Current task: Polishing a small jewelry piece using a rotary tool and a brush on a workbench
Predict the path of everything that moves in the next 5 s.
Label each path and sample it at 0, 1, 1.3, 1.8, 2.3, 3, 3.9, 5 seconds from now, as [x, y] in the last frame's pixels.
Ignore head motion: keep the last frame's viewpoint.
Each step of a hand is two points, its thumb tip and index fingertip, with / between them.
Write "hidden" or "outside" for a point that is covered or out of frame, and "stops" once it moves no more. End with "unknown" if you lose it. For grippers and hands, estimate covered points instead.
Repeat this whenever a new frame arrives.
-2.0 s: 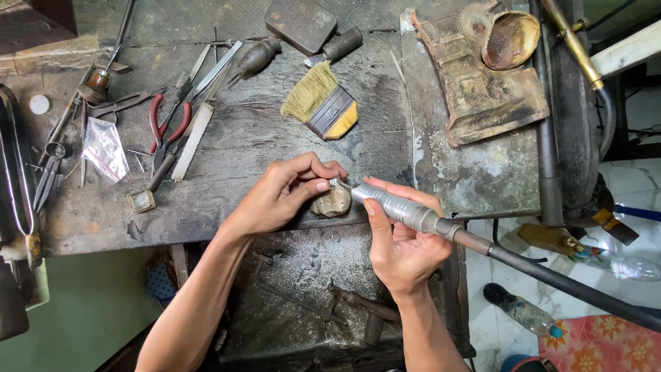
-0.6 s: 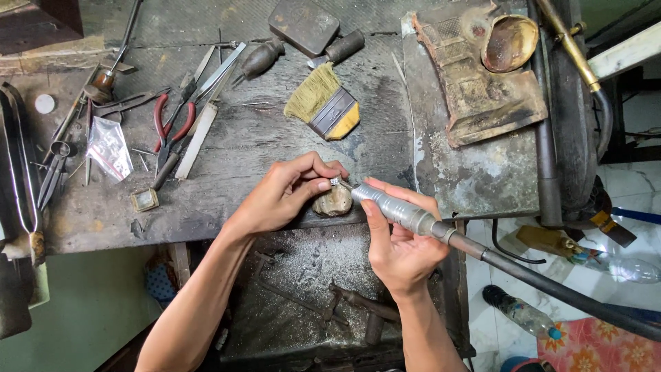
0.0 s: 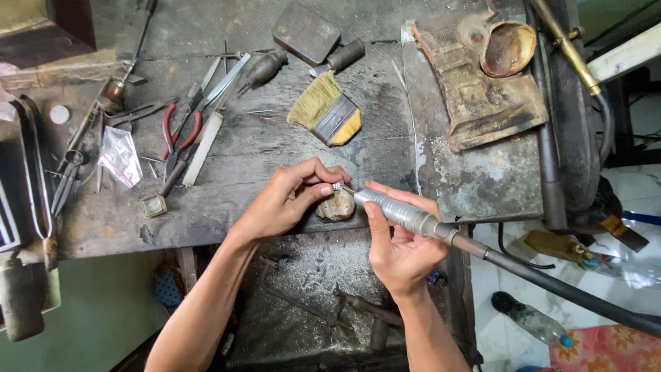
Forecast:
silver rotary tool handpiece: [407, 215] [417, 212] [419, 210] [413, 212] [412, 212] [412, 213] [412, 213] [407, 207]
right hand: [366, 202]/[386, 190] [383, 202]/[409, 191] [390, 205]/[415, 195] [382, 206]/[408, 199] [381, 206]/[408, 199] [380, 205]/[408, 197] [381, 204]/[409, 198] [372, 200]/[395, 189]

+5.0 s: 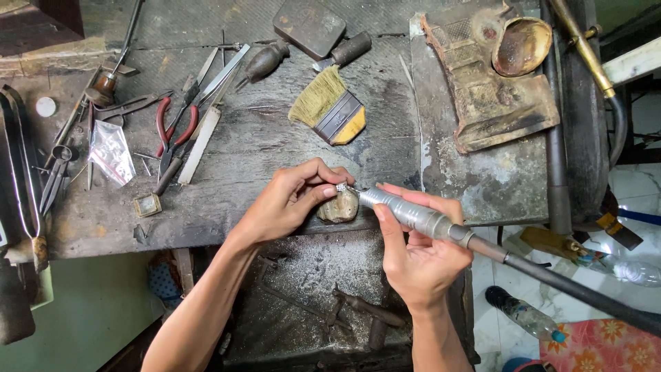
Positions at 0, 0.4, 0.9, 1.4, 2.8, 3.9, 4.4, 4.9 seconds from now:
silver rotary tool handpiece: [414, 216] [414, 217] [415, 219] [418, 216] [431, 222] [407, 225] stops
right hand: [377, 208]/[402, 197] [377, 208]/[400, 196] [375, 206]/[398, 195] [371, 203]/[397, 192] [407, 218]/[432, 210] [373, 211]/[394, 204] [373, 209]/[393, 199] [372, 208]/[390, 198]

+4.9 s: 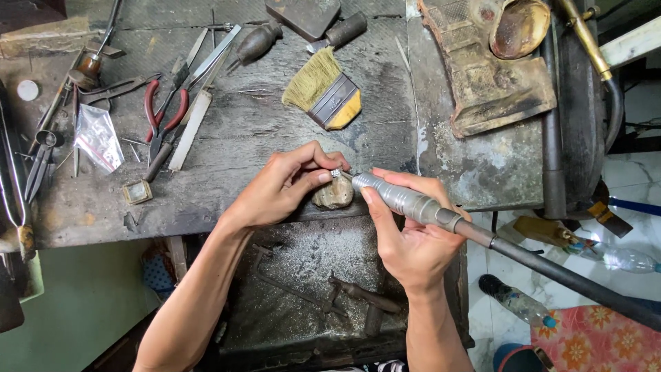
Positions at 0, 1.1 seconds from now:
silver rotary tool handpiece: [406, 203] [454, 212]
right hand: [367, 190]/[385, 180] [419, 199]/[448, 194]

